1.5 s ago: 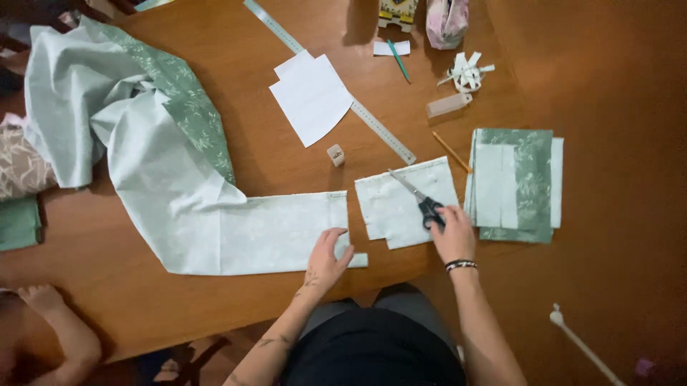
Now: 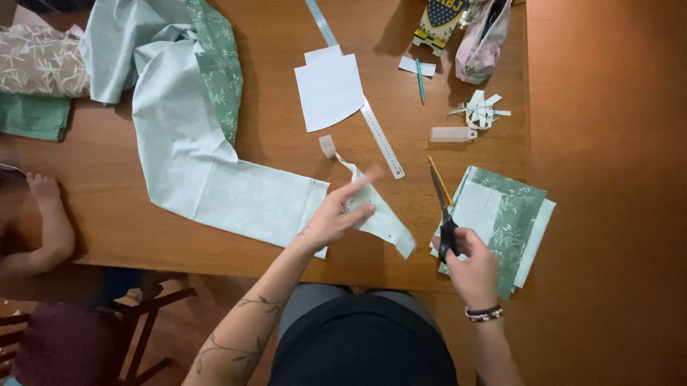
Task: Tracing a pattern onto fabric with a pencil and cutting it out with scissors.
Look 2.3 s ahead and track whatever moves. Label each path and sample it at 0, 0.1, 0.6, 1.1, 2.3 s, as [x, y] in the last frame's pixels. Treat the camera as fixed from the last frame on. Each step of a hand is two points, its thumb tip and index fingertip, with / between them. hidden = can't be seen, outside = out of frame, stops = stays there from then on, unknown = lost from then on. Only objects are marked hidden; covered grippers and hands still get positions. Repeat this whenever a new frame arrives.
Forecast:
black-handled scissors: [445, 220] [455, 223] [439, 289] [410, 283] [404, 281]
small pale green fabric piece: [376, 212] [382, 215] [396, 189] [403, 198] [388, 182]
left hand: [374, 210]/[372, 170] [375, 209]/[388, 197] [378, 212]/[380, 170] [382, 228]/[390, 180] [373, 233]/[376, 171]
right hand: [433, 241]/[446, 235] [437, 245]/[451, 238] [445, 346]/[429, 303] [425, 343]/[404, 310] [410, 347]/[418, 331]

